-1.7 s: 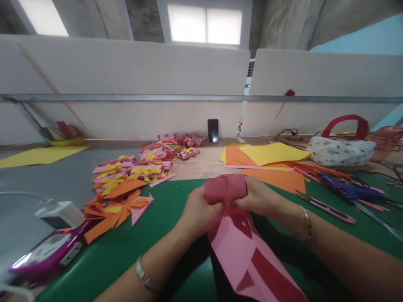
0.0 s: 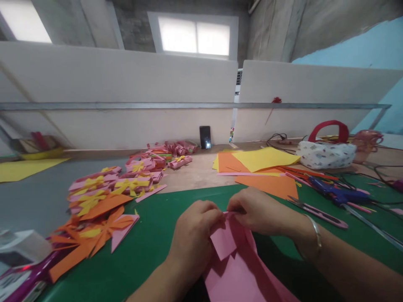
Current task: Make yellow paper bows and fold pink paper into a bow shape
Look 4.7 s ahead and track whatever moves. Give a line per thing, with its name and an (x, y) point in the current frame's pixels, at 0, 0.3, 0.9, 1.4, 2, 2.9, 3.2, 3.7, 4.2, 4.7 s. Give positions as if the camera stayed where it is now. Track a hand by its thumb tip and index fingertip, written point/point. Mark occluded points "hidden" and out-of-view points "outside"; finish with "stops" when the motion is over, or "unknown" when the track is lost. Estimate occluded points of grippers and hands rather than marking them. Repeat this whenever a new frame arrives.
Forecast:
pink folded paper sheet: (241, 264) (247, 265) (251, 264) (245, 267) (243, 271) (244, 275) (239, 274) (240, 273) (236, 269) (231, 260)
left hand: (219, 220)/(228, 223) (222, 223)/(229, 228) (218, 221)/(225, 228) (220, 223)/(229, 232) (216, 228)/(214, 213) (210, 241)/(217, 201) (204, 228)/(214, 212) (210, 225)/(219, 208) (215, 221)/(222, 203) (205, 217)/(211, 200)
right hand: (240, 217)/(233, 224) (242, 215)/(233, 220) (246, 214)/(245, 225) (240, 214)/(235, 220) (230, 214)/(227, 220) (232, 212)/(226, 219) (235, 213)/(228, 220) (233, 219)/(225, 225) (231, 221)/(217, 228) (237, 218)/(240, 217)

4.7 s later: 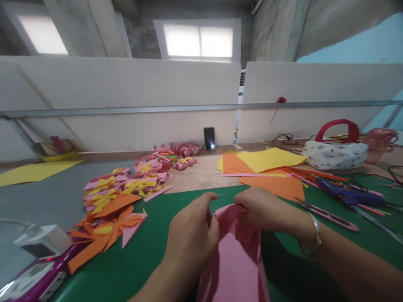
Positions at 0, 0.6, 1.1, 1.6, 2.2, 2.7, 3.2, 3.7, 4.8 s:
pink folded paper sheet: (236, 258) (241, 262) (240, 267) (241, 269) (239, 263) (238, 262) (237, 263) (235, 262) (237, 272)
left hand: (210, 216)/(216, 199) (214, 217)/(219, 223) (211, 218)/(217, 227) (210, 218)/(216, 225) (214, 219)/(216, 228) (213, 216)/(215, 225) (211, 216)/(218, 220) (209, 213)/(215, 218) (214, 218)/(220, 228)
right hand: (242, 217)/(245, 216) (233, 218)/(240, 226) (227, 219)/(239, 226) (233, 217)/(241, 225) (231, 217)/(236, 227) (234, 219)/(237, 216) (252, 217)/(254, 228) (260, 221)/(258, 231) (228, 218)/(235, 227)

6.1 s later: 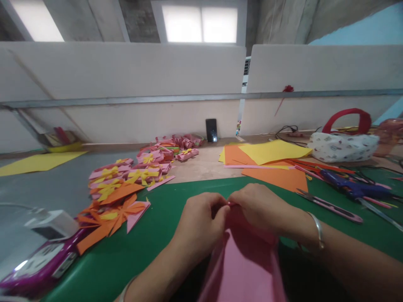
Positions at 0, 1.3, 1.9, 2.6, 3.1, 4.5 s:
pink folded paper sheet: (244, 260) (259, 248) (271, 251) (267, 249) (273, 265) (251, 265)
left hand: (226, 206)/(228, 217) (252, 254)/(247, 237) (249, 256)/(242, 281) (255, 237)/(236, 281) (231, 200)/(223, 246) (214, 218)/(216, 227)
right hand: (237, 207)/(241, 216) (245, 203)/(230, 207) (244, 197)/(233, 206) (254, 202)/(230, 190) (238, 224)/(236, 235) (251, 213)/(247, 222)

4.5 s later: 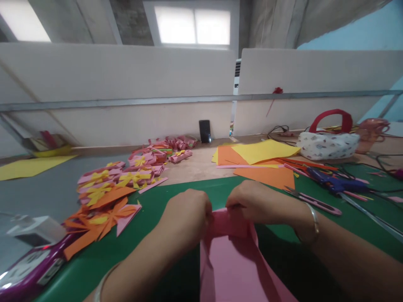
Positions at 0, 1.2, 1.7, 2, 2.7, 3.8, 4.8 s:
pink folded paper sheet: (237, 260) (238, 245) (239, 247) (240, 247) (238, 248) (237, 258) (232, 259)
left hand: (203, 217)/(205, 226) (209, 206)/(209, 215) (219, 205)/(216, 213) (220, 205)/(219, 212) (217, 205)/(216, 213) (213, 207)/(214, 212) (206, 214)/(211, 222)
right hand: (238, 211)/(235, 220) (240, 203)/(231, 208) (233, 203)/(228, 210) (236, 203)/(231, 207) (236, 204)/(228, 211) (227, 204)/(226, 211) (245, 206)/(240, 212)

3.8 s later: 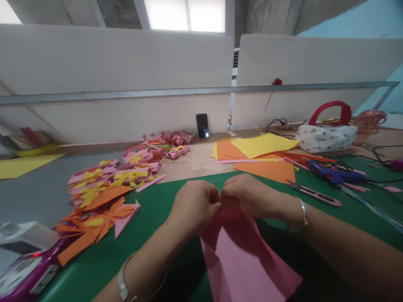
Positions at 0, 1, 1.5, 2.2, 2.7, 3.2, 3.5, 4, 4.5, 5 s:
pink folded paper sheet: (242, 253) (238, 255) (247, 255) (229, 153) (224, 162) (219, 156) (214, 154) (218, 166) (223, 178) (223, 189)
left hand: (216, 203)/(217, 209) (209, 211)/(214, 219) (217, 215)/(235, 211) (170, 153)/(181, 155) (236, 198)/(232, 178) (240, 197)/(225, 169) (234, 186)/(223, 176) (216, 179)/(218, 183) (206, 189)/(212, 167) (219, 210)/(216, 214)
right hand: (230, 200)/(229, 207) (248, 201)/(244, 207) (248, 203)/(246, 211) (232, 176)/(231, 172) (216, 185)/(217, 179) (215, 181)/(215, 179) (217, 170)/(215, 193) (227, 187)/(223, 187) (235, 189)/(234, 195) (227, 208)/(239, 212)

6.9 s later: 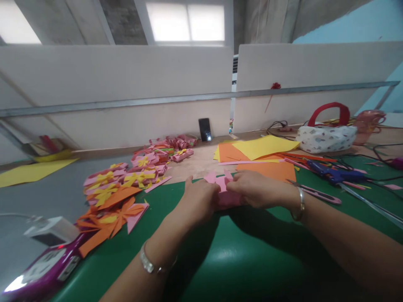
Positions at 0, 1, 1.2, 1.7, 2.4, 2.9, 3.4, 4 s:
pink folded paper sheet: (224, 190) (223, 182) (224, 182) (224, 185) (220, 185) (226, 187) (227, 185) (222, 181)
left hand: (215, 203)/(216, 203) (224, 198)/(219, 204) (219, 198)/(218, 203) (217, 198)/(218, 204) (219, 205)/(218, 196) (216, 204)/(217, 195) (214, 198)/(215, 199) (219, 195)/(215, 204)
right hand: (241, 198)/(237, 197) (235, 201)/(240, 202) (232, 203)/(237, 201) (236, 202)/(237, 200) (232, 199)/(237, 203) (248, 211)/(250, 217) (258, 212)/(258, 217) (228, 190)/(233, 198)

